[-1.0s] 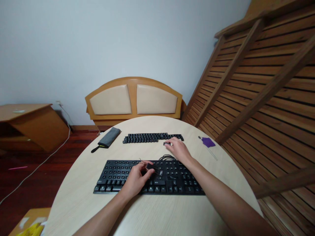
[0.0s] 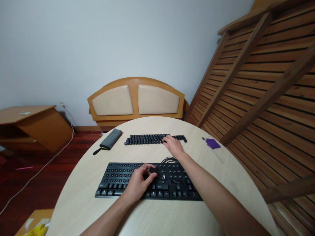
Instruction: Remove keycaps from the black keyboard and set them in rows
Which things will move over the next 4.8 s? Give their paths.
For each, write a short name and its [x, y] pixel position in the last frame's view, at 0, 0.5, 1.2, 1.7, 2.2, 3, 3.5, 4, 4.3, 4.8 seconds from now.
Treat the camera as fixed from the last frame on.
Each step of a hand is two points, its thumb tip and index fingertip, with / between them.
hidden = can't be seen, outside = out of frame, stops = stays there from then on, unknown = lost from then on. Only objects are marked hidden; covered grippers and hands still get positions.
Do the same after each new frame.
black keyboard: [153, 182] [153, 182] [153, 184] [139, 186] [132, 183] stops
wire keycap puller with black handle: [153, 171] [153, 171] [152, 171] [159, 169] [158, 175] [155, 173] [160, 181] [161, 176] [159, 173] [157, 172]
left hand: [155, 174]/[156, 169] [155, 174]/[156, 170] [155, 172]/[155, 168] [162, 170]/[162, 166] [160, 176]/[161, 172] [159, 176]/[161, 178] [165, 183]/[166, 186] [163, 178]/[163, 183] [161, 175]/[161, 181] [159, 173]/[159, 179]
right hand: [164, 143]/[162, 141] [164, 143]/[162, 141] [179, 163]/[176, 161] [168, 164]/[167, 163] [170, 166]/[165, 165] [169, 193]/[163, 180] [169, 192]/[165, 183] [167, 189]/[165, 184] [167, 188]/[165, 183] [164, 185]/[164, 179]

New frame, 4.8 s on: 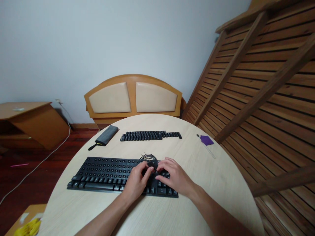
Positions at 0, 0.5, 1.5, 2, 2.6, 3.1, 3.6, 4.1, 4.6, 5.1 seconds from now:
wire keycap puller with black handle: [151, 166] [150, 166] [151, 168] [151, 168] [151, 168] [147, 164] [152, 168] [152, 168] [156, 176] [157, 172]
black keycap: [157, 174] [157, 174] [175, 143] [173, 138] stops
left hand: [153, 167]/[152, 173] [152, 167]/[152, 173] [152, 168]/[152, 173] [152, 168]/[152, 174] [152, 168]/[153, 174] [151, 165]/[152, 170] [154, 171]/[154, 175] [155, 171]/[156, 174] [159, 179]/[163, 178] [158, 175]/[159, 180]
right hand: [157, 178]/[157, 173] [157, 177]/[157, 175] [177, 146]/[175, 144] [175, 140]/[172, 138] [175, 141]/[172, 136] [165, 174]/[163, 167] [165, 186]/[162, 176] [165, 185]/[162, 178] [164, 184]/[161, 179] [163, 182]/[161, 178]

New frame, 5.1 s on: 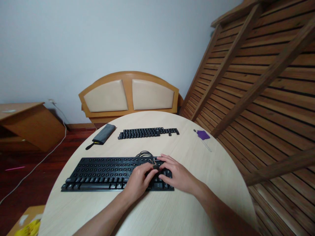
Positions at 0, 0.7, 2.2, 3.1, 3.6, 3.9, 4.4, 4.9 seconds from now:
black keycap: hidden [158, 172] [169, 155] [176, 137] [174, 133] stops
right hand: [161, 176]/[159, 173] [160, 176]/[159, 171] [169, 154]/[168, 155] [177, 138]/[175, 137] [175, 136]/[173, 133] [174, 136]/[172, 133] [176, 138]/[174, 131] [168, 175]/[167, 171]

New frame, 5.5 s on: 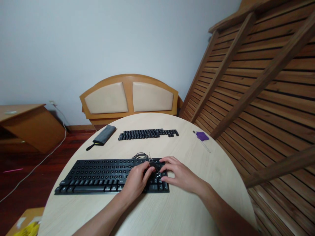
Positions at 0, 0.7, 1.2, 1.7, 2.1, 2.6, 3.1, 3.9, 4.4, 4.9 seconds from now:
wire keycap puller with black handle: [152, 165] [156, 168] [153, 165] [151, 162] [150, 161] [149, 160] [148, 160] [147, 162] [147, 163] [148, 164]
left hand: [154, 167]/[153, 173] [156, 170]/[158, 175] [154, 167]/[153, 175] [153, 164]/[152, 170] [152, 164]/[154, 169] [150, 163]/[151, 170] [150, 164]/[149, 170] [151, 162]/[152, 166] [152, 164]/[152, 167] [152, 165]/[152, 169]
right hand: [162, 180]/[161, 175] [158, 180]/[159, 176] [157, 177]/[158, 176] [157, 173]/[156, 170] [158, 174]/[158, 168] [155, 173]/[154, 166] [154, 173]/[153, 172] [158, 168]/[158, 164] [156, 170]/[155, 165] [156, 174]/[154, 171]

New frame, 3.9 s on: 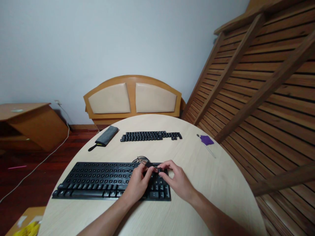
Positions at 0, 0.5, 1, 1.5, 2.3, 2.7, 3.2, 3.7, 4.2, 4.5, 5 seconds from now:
wire keycap puller with black handle: [149, 166] [150, 167] [151, 168] [152, 169] [151, 169] [151, 169] [152, 169] [151, 169] [151, 169] [152, 169] [141, 160]
black keycap: [160, 170] [159, 172] [159, 176] [172, 160] [182, 144] [183, 144] [181, 144] [179, 139] stops
left hand: [154, 167]/[155, 170] [154, 168]/[155, 171] [155, 169]/[154, 174] [155, 170]/[156, 174] [155, 170]/[156, 175] [155, 170]/[156, 175] [154, 171]/[156, 175] [155, 171]/[156, 175] [155, 171]/[156, 175] [155, 171]/[156, 175] [145, 160]/[147, 164]
right hand: [161, 173]/[160, 168] [159, 175]/[158, 169] [159, 179]/[157, 176] [171, 161]/[170, 160] [181, 147]/[181, 145] [181, 146]/[181, 145] [183, 146]/[180, 144] [181, 141]/[179, 139] [180, 139]/[178, 138] [181, 140]/[179, 134] [156, 169]/[154, 164]

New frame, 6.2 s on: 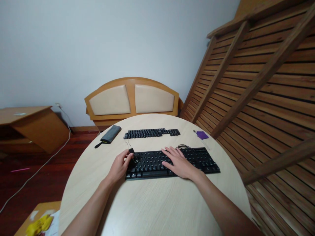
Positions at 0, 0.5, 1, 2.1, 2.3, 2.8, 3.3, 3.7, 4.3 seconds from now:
black keyboard: [168, 162] [175, 163] [178, 162] stops
wire keycap puller with black handle: [131, 151] [135, 155] [143, 151] [134, 160] [135, 163] [134, 161] [136, 159] [138, 155] [146, 145]
left hand: [133, 152]/[133, 157] [135, 157]/[134, 163] [135, 169]/[135, 165] [134, 170]/[131, 167] [133, 170]/[132, 167] [134, 170]/[132, 169] [134, 169]/[134, 170] [134, 164]/[135, 164] [136, 167]/[137, 164]
right hand: [163, 162]/[161, 150] [156, 158]/[154, 153] [141, 149]/[142, 151] [133, 162]/[130, 163] [132, 167]/[128, 166] [133, 164]/[129, 167] [134, 162]/[133, 167] [134, 158]/[132, 163] [142, 146]/[143, 149]

